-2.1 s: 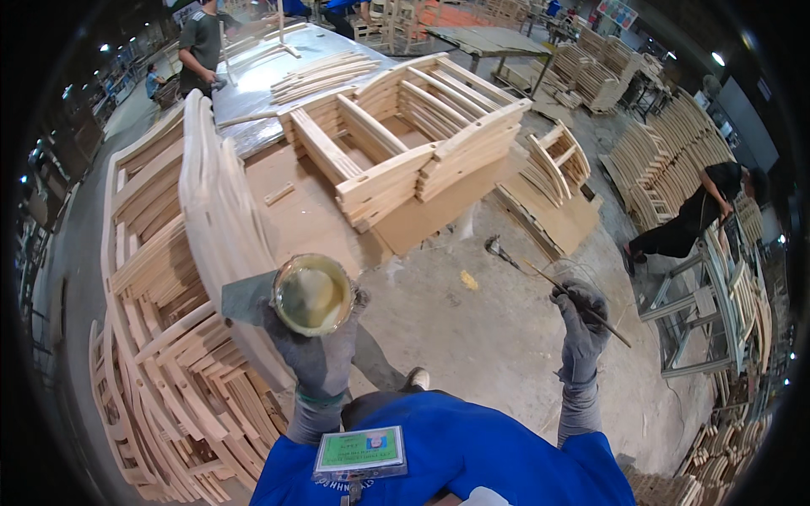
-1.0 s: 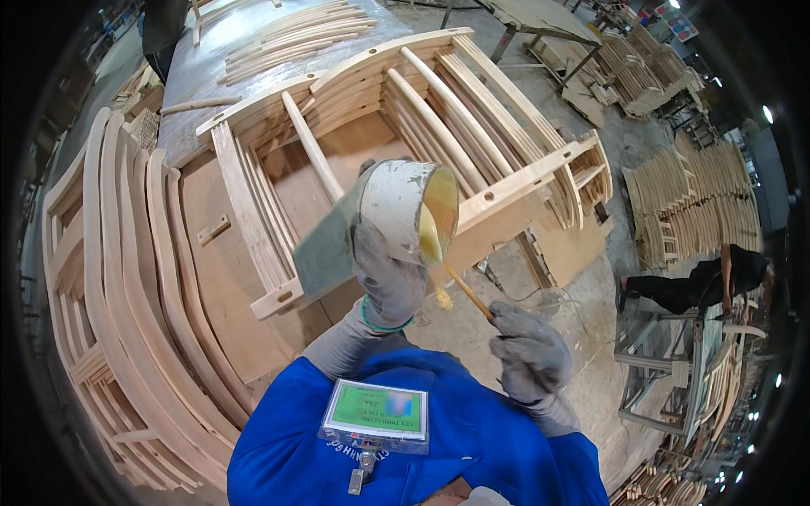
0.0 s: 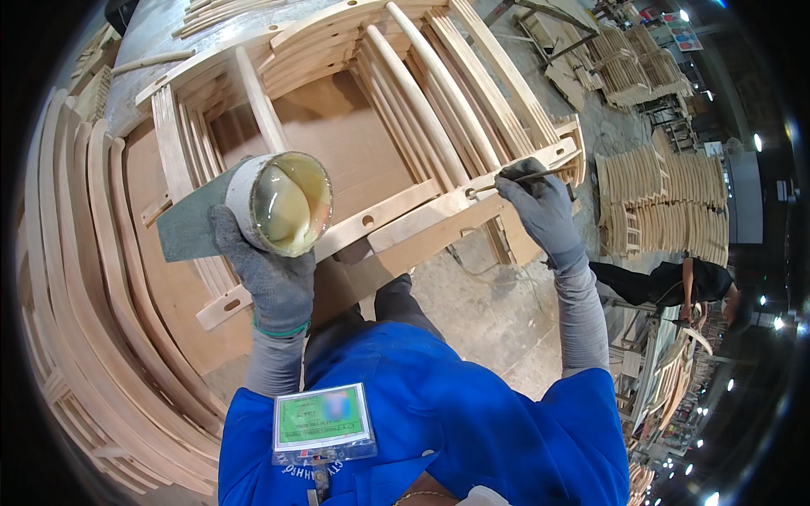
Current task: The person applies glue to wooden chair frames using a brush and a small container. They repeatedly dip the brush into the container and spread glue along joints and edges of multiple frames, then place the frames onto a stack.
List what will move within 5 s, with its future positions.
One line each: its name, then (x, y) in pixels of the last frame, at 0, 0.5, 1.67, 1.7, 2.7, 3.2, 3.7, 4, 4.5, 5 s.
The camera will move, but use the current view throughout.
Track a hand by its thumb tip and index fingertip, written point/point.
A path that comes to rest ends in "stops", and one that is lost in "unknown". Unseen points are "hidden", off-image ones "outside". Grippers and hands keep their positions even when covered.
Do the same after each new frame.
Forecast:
small white glue cup: (280, 204) (278, 210) (329, 196) (342, 188) (308, 120) (281, 124) (276, 129) (283, 111) (403, 61) (461, 59)
thin wooden glue brush: (519, 178) (517, 176) (509, 215) (529, 203) outside outside outside outside (531, 27) (575, 93)
flat gray-green scraper: (192, 225) (189, 230) (226, 230) (235, 231) (244, 194) (216, 177) (209, 179) (211, 158) (304, 95) (378, 98)
left hand: (221, 218)/(242, 181) (213, 227)/(237, 188) (243, 219)/(287, 163) (249, 218)/(294, 159) (267, 163)/(261, 125) (243, 157)/(243, 128) (237, 161)/(239, 133) (240, 144)/(241, 113) (342, 65)/(349, 42) (463, 95)/(395, 63)
right hand: (501, 183)/(505, 180) (487, 180)/(498, 187) (505, 214)/(515, 191) (498, 218)/(511, 194) outside outside outside outside (488, 33)/(499, 17) (570, 105)/(584, 92)

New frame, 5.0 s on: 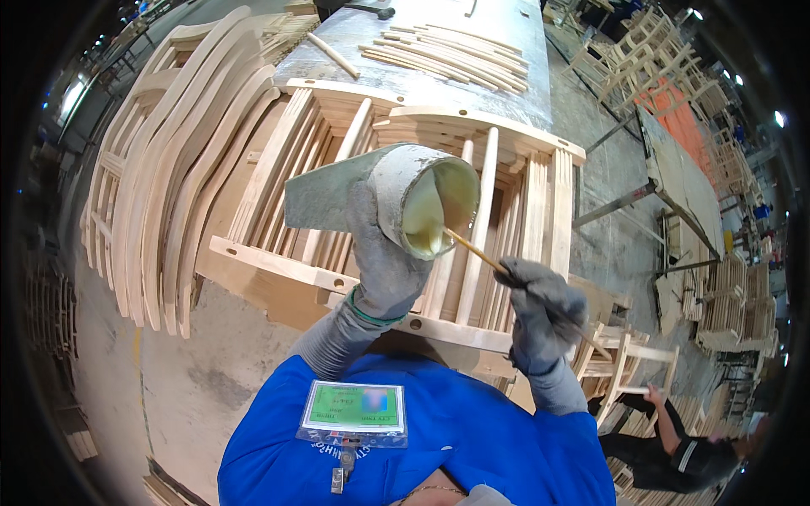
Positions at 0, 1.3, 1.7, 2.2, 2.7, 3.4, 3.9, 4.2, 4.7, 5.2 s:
small white glue cup: (425, 201) (469, 224) (471, 225) (474, 225) (475, 219) (491, 236) (532, 280) (503, 304) stops
thin wooden glue brush: (525, 288) (606, 141) (600, 137) (594, 127) (611, 141) (549, 333) (574, 384) (607, 370) (601, 372) (583, 365)
flat gray-green scraper: (324, 197) (423, 195) (424, 197) (427, 197) (428, 191) (408, 250) (456, 278) (449, 277) stops
left hand: (400, 231)/(365, 180) (440, 200)/(461, 198) (440, 198)/(462, 199) (445, 200)/(467, 200) (444, 196)/(467, 193) (443, 235)/(463, 196) (490, 272)/(517, 240) (480, 290)/(489, 270) (475, 290)/(503, 278) (473, 283)/(502, 276)
right hand: (515, 299)/(533, 291) (601, 131)/(599, 136) (596, 128)/(595, 133) (580, 121)/(585, 131) (601, 131)/(603, 133) (527, 338)/(539, 334) (558, 388)/(582, 386) (609, 371)/(613, 367) (592, 364)/(594, 360) (563, 358)/(571, 356)

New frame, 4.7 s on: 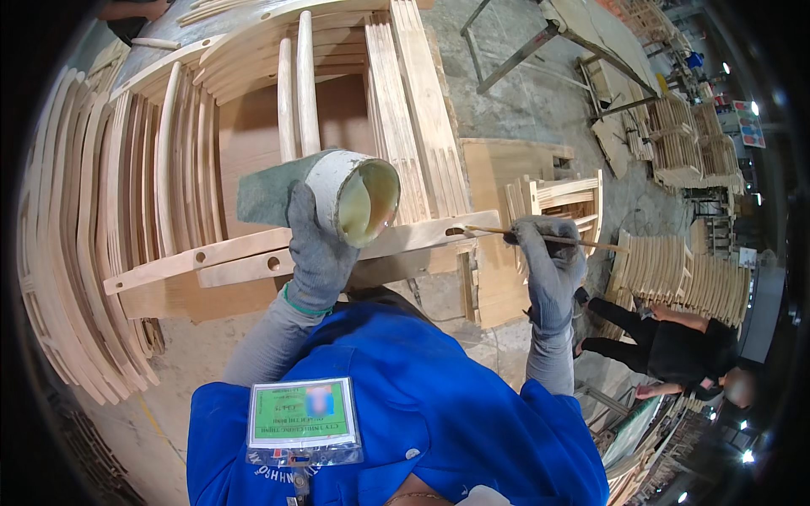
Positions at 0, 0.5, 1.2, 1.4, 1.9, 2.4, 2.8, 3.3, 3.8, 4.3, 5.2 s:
small white glue cup: (353, 199) (355, 197) (355, 199) (353, 199) (343, 213) (259, 257) (184, 333) (215, 312) (136, 288) (125, 241) (135, 373)
thin wooden glue brush: (542, 238) (504, 237) (508, 231) (527, 234) (533, 252) (442, 223) (455, 76) (457, 107) (426, 82) (348, 66) (177, 197)
flat gray-green scraper: (268, 195) (268, 198) (267, 199) (265, 198) (253, 196) (183, 250) (152, 357) (172, 315) (103, 287) (97, 250) (120, 396)
short wooden chair frame: (342, 120) (342, 120) (342, 120) (342, 120) (342, 120) (342, 120) (342, 120) (353, 116) (316, 96) (261, 92) (250, 85)
left hand: (295, 194)/(339, 162) (293, 187)/(342, 160) (289, 190)/(334, 163) (289, 191)/(332, 164) (280, 205)/(324, 173) (196, 258)/(239, 213) (161, 356)/(165, 319) (184, 322)/(202, 290) (115, 289)/(130, 257) (105, 249)/(115, 221) (127, 398)/(119, 361)
right hand: (522, 230)/(525, 223) (469, 236)/(480, 229) (471, 234)/(480, 228) (499, 235)/(507, 229) (536, 249)/(555, 252) (437, 234)/(442, 242) (428, 73)/(455, 59) (413, 96)/(433, 79) (375, 77)/(397, 60) (310, 67)/(321, 49) (299, 26)/outside

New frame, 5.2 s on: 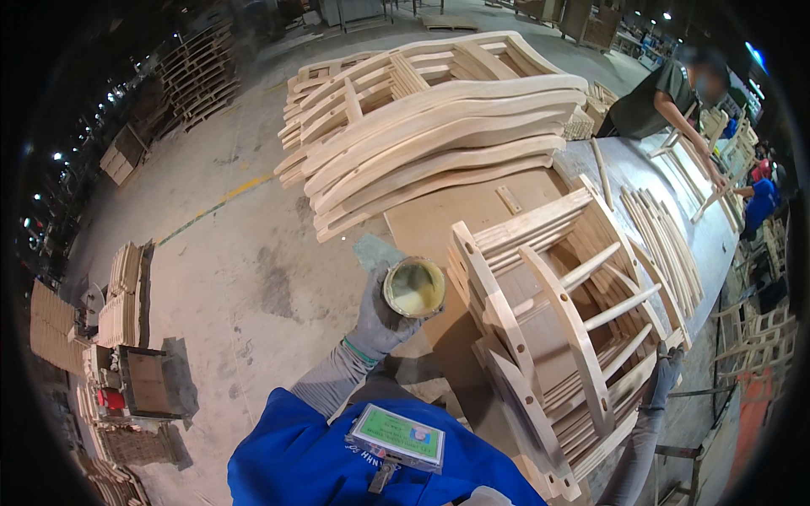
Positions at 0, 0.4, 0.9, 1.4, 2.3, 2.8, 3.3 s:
small white glue cup: (414, 287) (328, 234) (264, 203) (278, 164) (299, 129) (290, 106) (258, 98)
thin wooden glue brush: (587, 343) (537, 311) (394, 197) (391, 105) (378, 85) (292, 93) (263, 106)
flat gray-green scraper: (375, 253) (296, 207) (236, 189) (250, 168) (272, 126) (274, 100) (245, 95)
long curved wooden chair frame: (411, 86) (411, 86) (411, 86) (404, 95) (386, 86) (371, 87) (371, 87)
left hand: (378, 266)/(418, 263) (298, 218)/(331, 212) (238, 196)/(266, 185) (268, 162)/(270, 161) (305, 134)/(291, 124) (287, 117)/(286, 96) (250, 97)/(263, 92)
right hand: (663, 344)/(679, 342) (535, 291)/(567, 265) (382, 194)/(398, 166) (367, 123)/(375, 98) (376, 93)/(387, 82) (289, 99)/(289, 89) (259, 109)/(261, 104)

